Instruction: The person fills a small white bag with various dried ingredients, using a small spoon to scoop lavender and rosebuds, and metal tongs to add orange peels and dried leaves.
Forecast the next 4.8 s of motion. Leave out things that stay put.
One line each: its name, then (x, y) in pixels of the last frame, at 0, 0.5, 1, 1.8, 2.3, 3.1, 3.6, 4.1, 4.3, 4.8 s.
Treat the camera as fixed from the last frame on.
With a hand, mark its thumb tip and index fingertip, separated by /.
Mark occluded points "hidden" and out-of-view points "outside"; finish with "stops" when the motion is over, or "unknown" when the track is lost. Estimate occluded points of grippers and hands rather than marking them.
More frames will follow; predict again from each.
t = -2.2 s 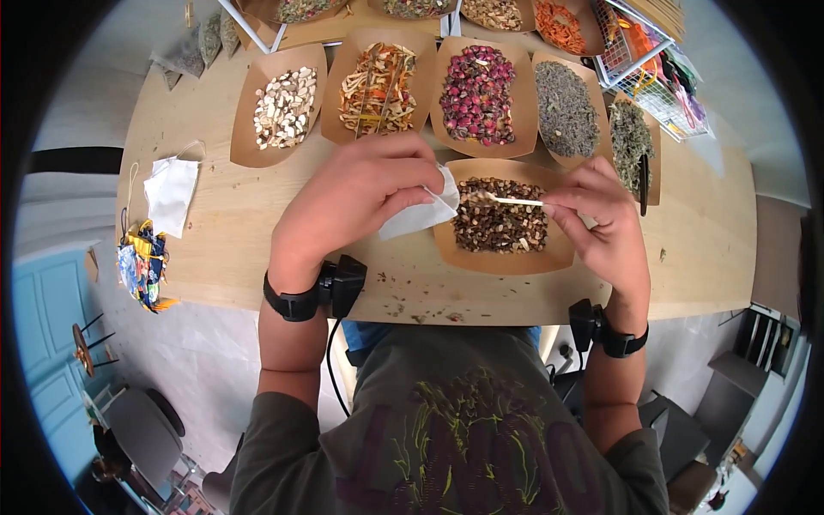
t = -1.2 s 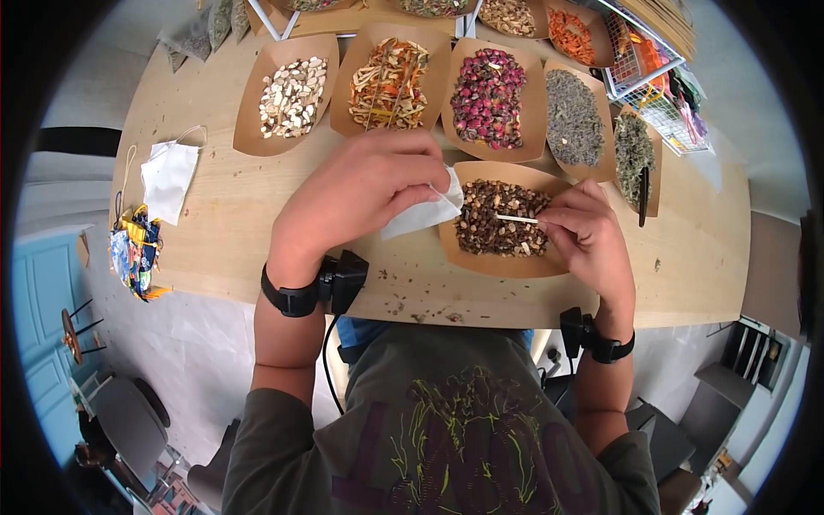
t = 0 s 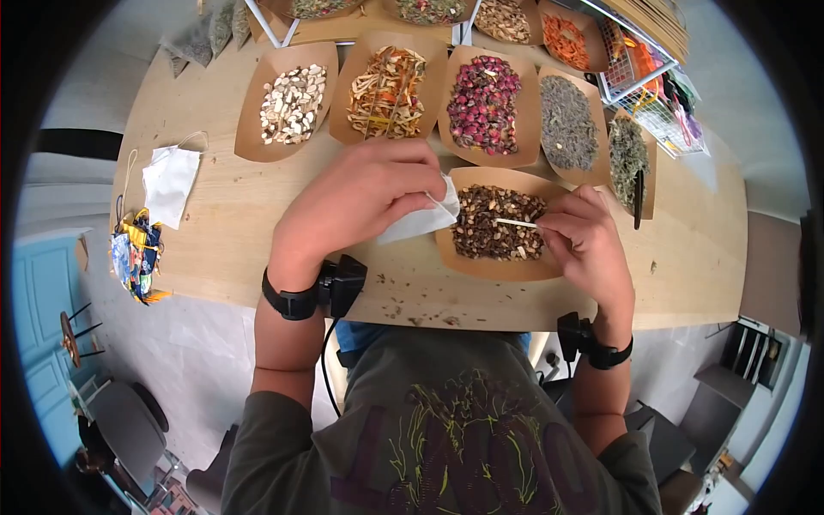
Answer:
small white plastic spoon: (509, 221) (508, 220) (523, 189) (502, 206) (483, 254) (498, 226) (475, 208) (500, 230) (495, 230) (483, 208)
right hand: (549, 230)/(546, 225) (545, 231)/(543, 223) (566, 208)/(563, 197) (537, 222)/(536, 215) (528, 267)/(523, 264) (533, 239)/(530, 233) (524, 230)/(518, 223) (539, 244)/(535, 239) (533, 241)/(527, 232) (532, 225)/(527, 215)

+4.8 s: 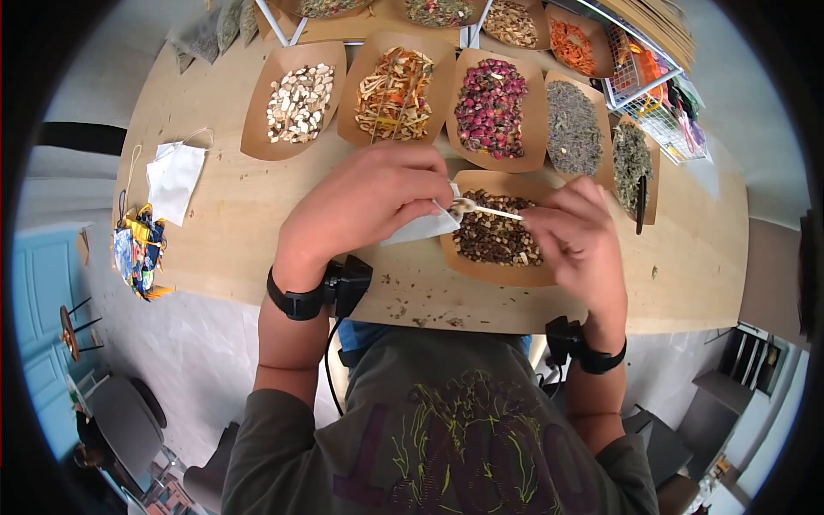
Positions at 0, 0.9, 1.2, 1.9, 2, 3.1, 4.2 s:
small white plastic spoon: (489, 211) (542, 233) (503, 230) (484, 219) (483, 213) (511, 220) (507, 221)
right hand: (537, 229)/(532, 219) (579, 252)/(576, 242) (537, 244)/(535, 234) (526, 235)/(520, 222) (532, 233)/(527, 218) (545, 235)/(543, 226) (541, 235)/(539, 229)

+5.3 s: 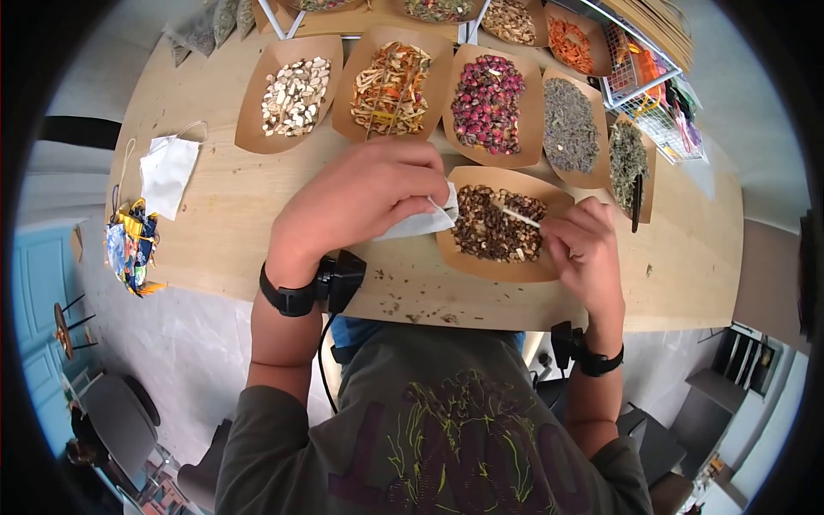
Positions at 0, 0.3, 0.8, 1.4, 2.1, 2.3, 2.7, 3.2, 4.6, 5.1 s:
small white plastic spoon: (515, 215) (506, 227) (492, 215) (502, 236) (481, 218) (501, 220) (519, 225) (502, 235) (528, 222) (507, 231)
right hand: (552, 235)/(548, 227) (538, 241)/(536, 236) (528, 233)/(528, 226) (540, 251)/(536, 245) (524, 238)/(520, 227) (545, 246)/(541, 233) (558, 243)/(556, 234) (540, 249)/(536, 244) (562, 248)/(561, 241) (543, 250)/(540, 243)

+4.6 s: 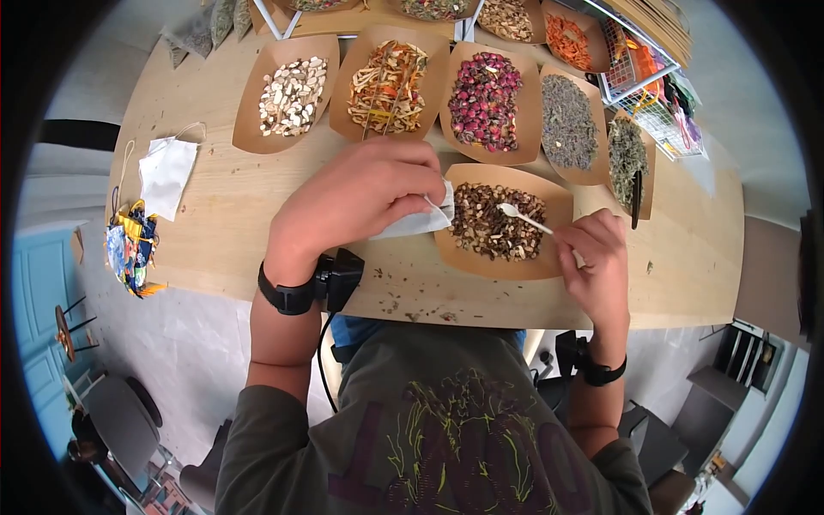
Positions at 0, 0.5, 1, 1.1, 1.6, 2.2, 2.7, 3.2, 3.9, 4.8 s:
small white plastic spoon: (527, 219) (506, 228) (505, 239) (502, 240) (498, 223) (496, 230) (501, 228) (503, 231) (518, 232) (466, 218)
right hand: (561, 245)/(560, 238) (541, 247)/(539, 240) (540, 256)/(537, 251) (536, 255)/(532, 251) (532, 241)/(530, 236) (533, 246)/(529, 240) (533, 244)/(532, 239) (549, 245)/(544, 235) (547, 253)/(544, 249) (509, 233)/(503, 224)

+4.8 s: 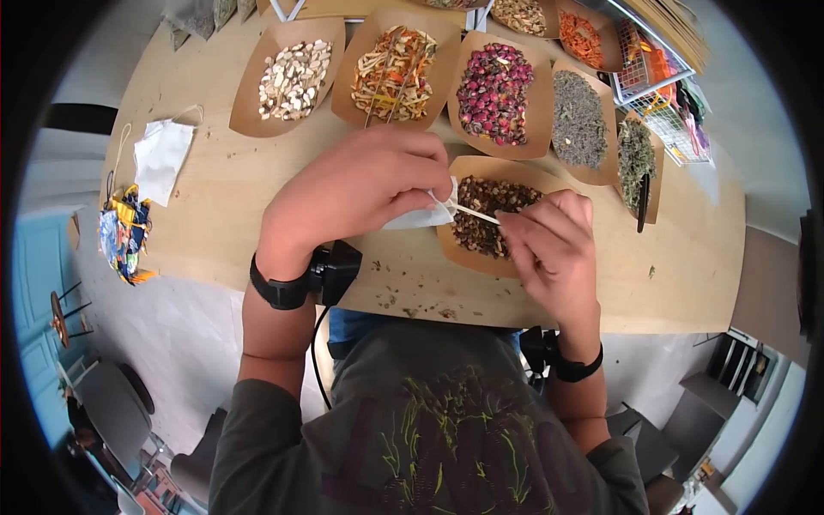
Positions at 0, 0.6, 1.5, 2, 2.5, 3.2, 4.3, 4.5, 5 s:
small white plastic spoon: (471, 212) (533, 212) (498, 217) (494, 241) (520, 227) (510, 226) (496, 215) (534, 224) (507, 235)
right hand: (516, 230)/(511, 221) (566, 243)/(563, 234) (538, 238)/(536, 230) (536, 262)/(531, 250) (555, 248)/(553, 241) (540, 242)/(539, 237) (545, 231)/(537, 215) (573, 243)/(567, 228) (543, 241)/(540, 235)

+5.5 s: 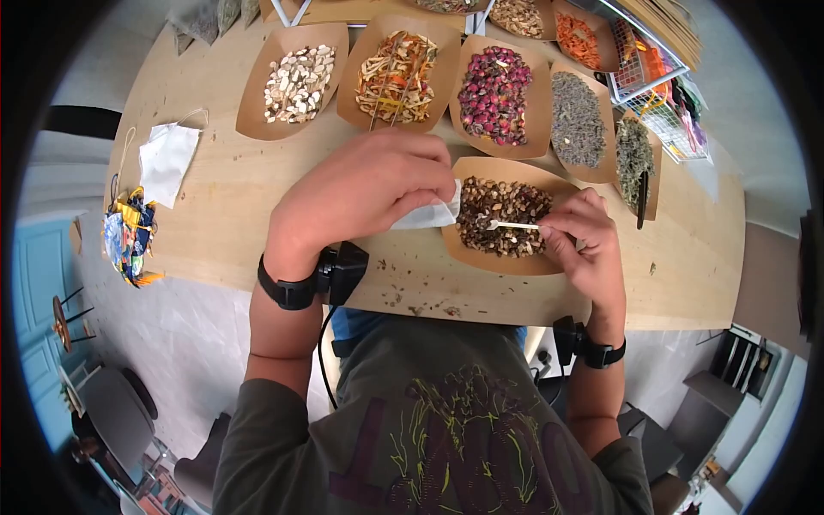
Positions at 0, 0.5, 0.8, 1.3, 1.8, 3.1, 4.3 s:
small white plastic spoon: (511, 225) (512, 210) (493, 213) (513, 233) (528, 227) (506, 251) (495, 215)
right hand: (541, 233)/(542, 227) (555, 230)/(552, 217) (544, 236)/(530, 213) (554, 249)/(551, 240) (564, 245)/(560, 239) (551, 260)/(546, 252) (529, 226)/(529, 222)

